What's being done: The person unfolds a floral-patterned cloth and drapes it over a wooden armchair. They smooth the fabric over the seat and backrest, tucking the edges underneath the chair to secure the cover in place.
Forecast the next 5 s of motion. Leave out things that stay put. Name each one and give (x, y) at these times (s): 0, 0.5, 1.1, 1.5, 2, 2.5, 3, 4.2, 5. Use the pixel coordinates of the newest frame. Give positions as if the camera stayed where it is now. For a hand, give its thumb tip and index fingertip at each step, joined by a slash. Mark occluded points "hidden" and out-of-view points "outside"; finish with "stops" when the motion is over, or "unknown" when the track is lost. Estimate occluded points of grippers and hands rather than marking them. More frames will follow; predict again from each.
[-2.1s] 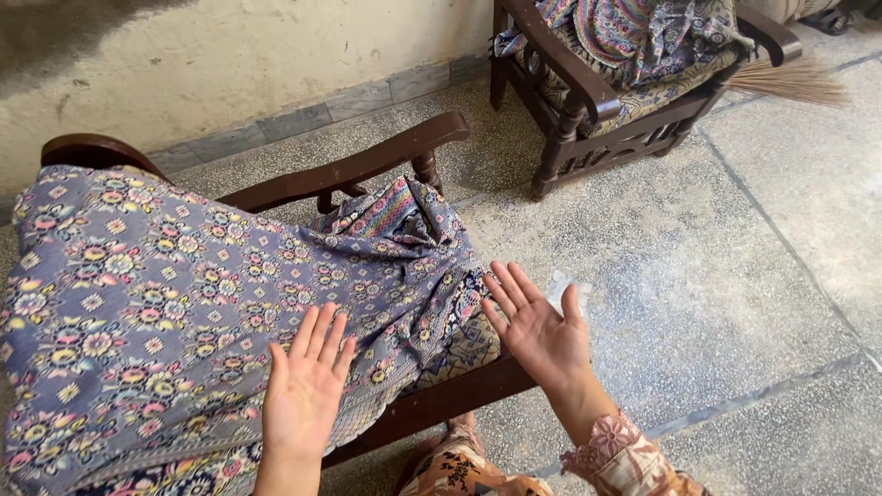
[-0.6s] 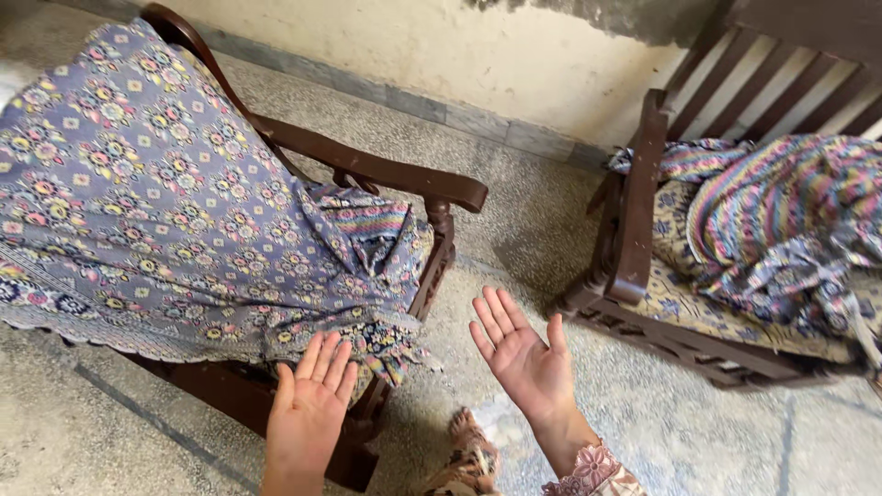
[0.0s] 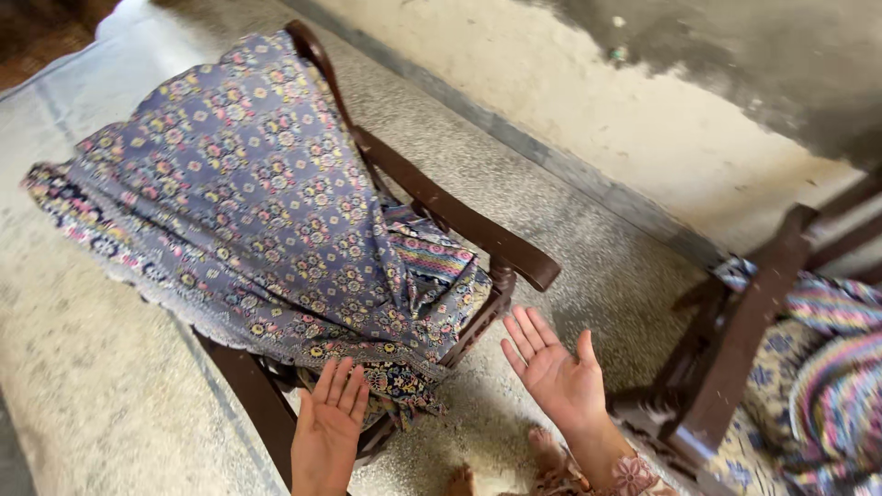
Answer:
purple floral cloth: (262, 220) (262, 220) (262, 220) (350, 301) (358, 313) (370, 324) (368, 327) (385, 341) (379, 326)
left hand: (298, 389)/(334, 361) (355, 408)/(344, 405) (383, 353)/(349, 349) (375, 359)/(354, 351) (369, 383)/(364, 358) (347, 446)/(335, 445) (385, 408)/(375, 401) (367, 452)/(364, 453) (432, 381)/(417, 381)
right hand: (592, 324)/(524, 307) (524, 269)/(491, 280) (413, 300)/(402, 279) (410, 301)/(405, 278) (415, 320)/(404, 298) (488, 282)/(473, 275) (424, 352)/(408, 347) (483, 377)/(485, 370) (439, 351)/(422, 337)

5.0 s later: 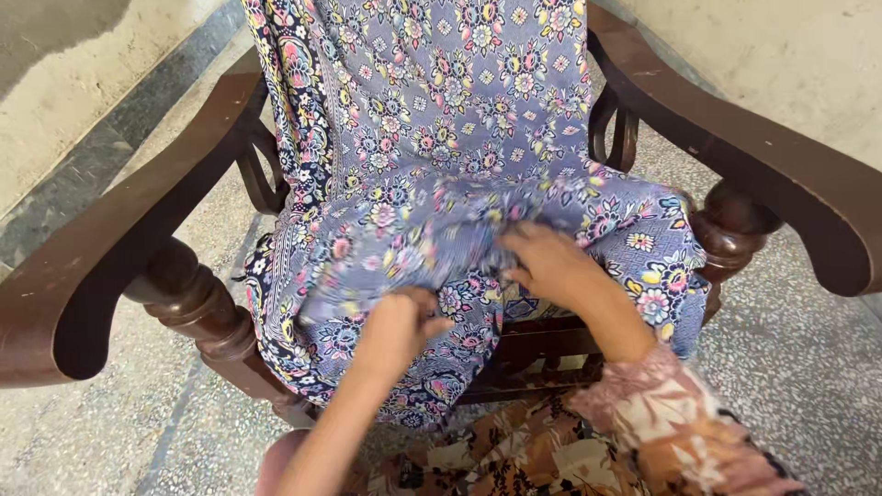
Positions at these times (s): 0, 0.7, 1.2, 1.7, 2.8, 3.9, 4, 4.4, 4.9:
purple floral cloth: (441, 200) (444, 217) (444, 239) (450, 230) (450, 210) (442, 198) (442, 196) (444, 183) (444, 188)
left hand: (453, 329)/(430, 311) (350, 379)/(364, 354) (288, 382)/(305, 355) (293, 271)/(265, 268) (264, 249)/(255, 220) (308, 229)/(332, 201) (283, 230)/(277, 222) (313, 201)/(301, 206) (333, 232)/(325, 212)
right hand: (500, 282)/(491, 236) (586, 314)/(565, 319) (622, 409)/(597, 409) (544, 201)/(565, 183) (540, 188)/(543, 171) (535, 204)/(551, 188) (523, 205)/(539, 186) (469, 215)/(480, 194) (448, 213)/(460, 192)

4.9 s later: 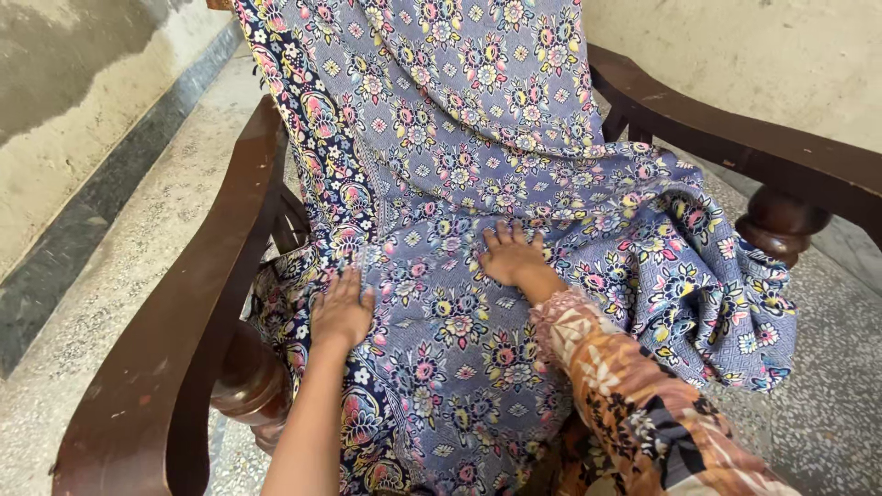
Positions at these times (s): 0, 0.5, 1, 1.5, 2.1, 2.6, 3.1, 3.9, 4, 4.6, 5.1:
purple floral cloth: (469, 227) (462, 210) (470, 201) (476, 211) (471, 225) (487, 238) (485, 240) (482, 220) (480, 215) (471, 176) (482, 190)
beige and blue patterned seat cushion: hidden hidden hidden hidden hidden hidden hidden hidden hidden (455, 283) (474, 364)
left hand: (369, 290)/(353, 269) (328, 293)/(315, 284) (306, 308)/(300, 296) (364, 297)/(347, 277) (340, 323)/(309, 320) (334, 321)/(308, 319) (357, 346)/(324, 311) (347, 315)/(371, 294) (365, 340)/(388, 321) (316, 350)/(311, 314) (348, 386)/(338, 372)
right hand: (482, 253)/(487, 229) (436, 254)/(432, 231) (441, 261)/(439, 238) (480, 273)/(491, 250) (538, 244)/(540, 230) (519, 335)/(510, 298) (524, 360)/(523, 304) (518, 252)/(514, 240) (515, 245)/(510, 234) (525, 275)/(506, 262) (522, 334)/(517, 325)

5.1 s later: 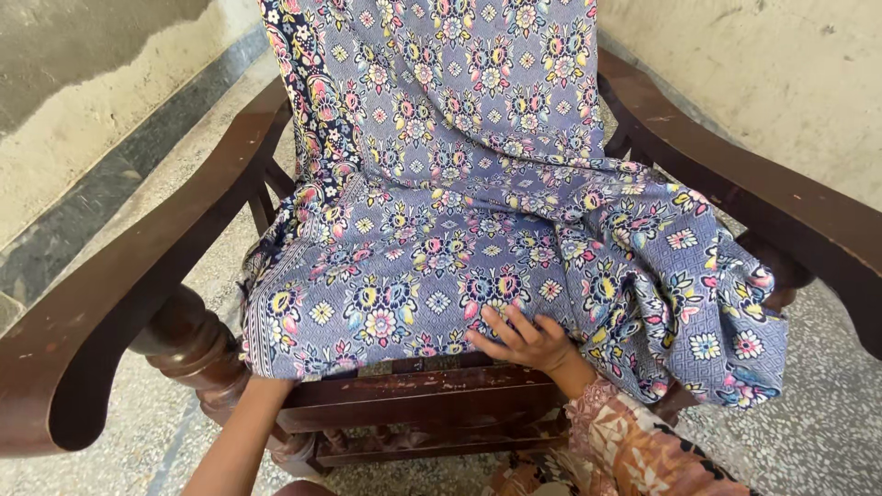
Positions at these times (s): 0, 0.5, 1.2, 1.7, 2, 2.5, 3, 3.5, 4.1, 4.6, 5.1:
purple floral cloth: (462, 193) (456, 211) (457, 221) (444, 201) (451, 199) (452, 204) (447, 206) (447, 210) (439, 206) (437, 193) (439, 178)
beige and blue patterned seat cushion: (420, 361) (418, 370) hidden hidden hidden hidden hidden hidden hidden (666, 133) (666, 133)
left hand: (310, 366)/(305, 351) (307, 387)/(302, 389) (406, 384)/(404, 360) (485, 285)/(461, 252) (435, 275)/(412, 250) (280, 280)/(272, 253) (373, 276)/(358, 274) (279, 332)/(297, 308) (373, 341)/(362, 309) (431, 281)/(432, 265) (565, 221)/(593, 213)
right hand: (476, 340)/(467, 329) (475, 349)/(469, 339) (488, 394)/(480, 362) (583, 251)/(595, 220) (592, 240)/(605, 230) (514, 260)/(520, 255) (501, 308)/(493, 291) (601, 175)/(603, 168) (610, 261)/(650, 233) (537, 316)/(528, 308) (599, 278)/(596, 238)

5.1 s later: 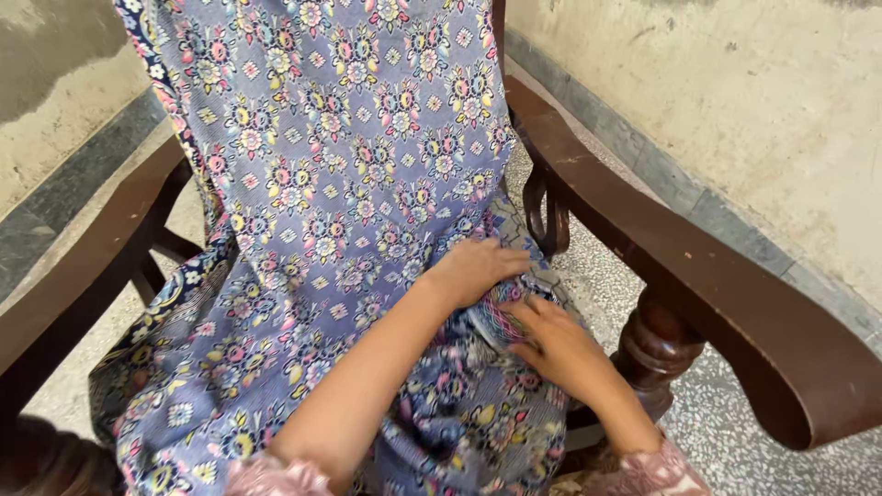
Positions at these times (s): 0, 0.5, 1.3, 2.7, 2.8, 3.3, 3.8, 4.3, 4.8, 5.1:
purple floral cloth: (338, 241) (390, 229) (330, 209) (344, 272) (344, 269) (341, 274) (339, 290) (337, 266) (345, 259) (347, 233)
left hand: (485, 274)/(514, 264) (350, 50)/(352, 44) (409, 252)/(421, 237) (362, 403)/(352, 354) (363, 402)/(353, 353) (364, 403)/(356, 355) (346, 403)/(353, 373) (233, 348)/(216, 332) (224, 359)/(187, 348) (301, 264)/(306, 245)
right hand: (514, 347)/(509, 301) (593, 229)/(608, 198) (481, 408)/(466, 389) (570, 279)/(590, 249) (577, 279)/(584, 252) (541, 345)/(518, 320) (491, 349)/(485, 327) (471, 280)/(487, 260) (487, 318)/(521, 296) (440, 235)/(428, 217)

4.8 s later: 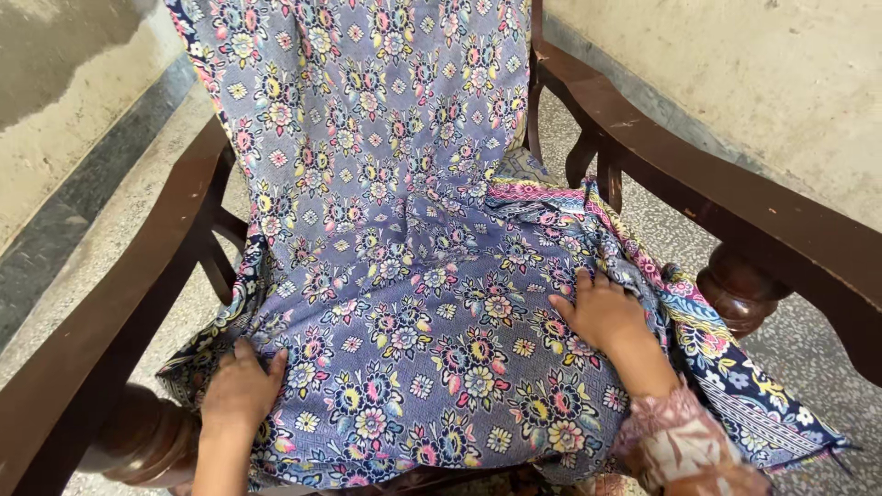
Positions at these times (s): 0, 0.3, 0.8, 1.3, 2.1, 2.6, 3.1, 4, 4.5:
purple floral cloth: (400, 241) (397, 214) (401, 193) (406, 173) (402, 173) (399, 179) (400, 178) (403, 175) (400, 182)
left hand: (283, 348)/(242, 338) (352, 248)/(354, 228) (313, 235)/(288, 226) (294, 230)/(283, 223) (377, 205)/(376, 192) (316, 217)/(303, 216) (324, 199)/(320, 192) (322, 194)/(318, 193) (321, 211)/(299, 211)
right hand: (553, 297)/(584, 273) (495, 212)/(479, 195) (541, 185)/(553, 166) (563, 161)/(567, 149) (500, 172)/(504, 158) (511, 168)/(509, 166) (494, 171)/(516, 154) (503, 159)/(517, 159) (515, 166)/(520, 161)

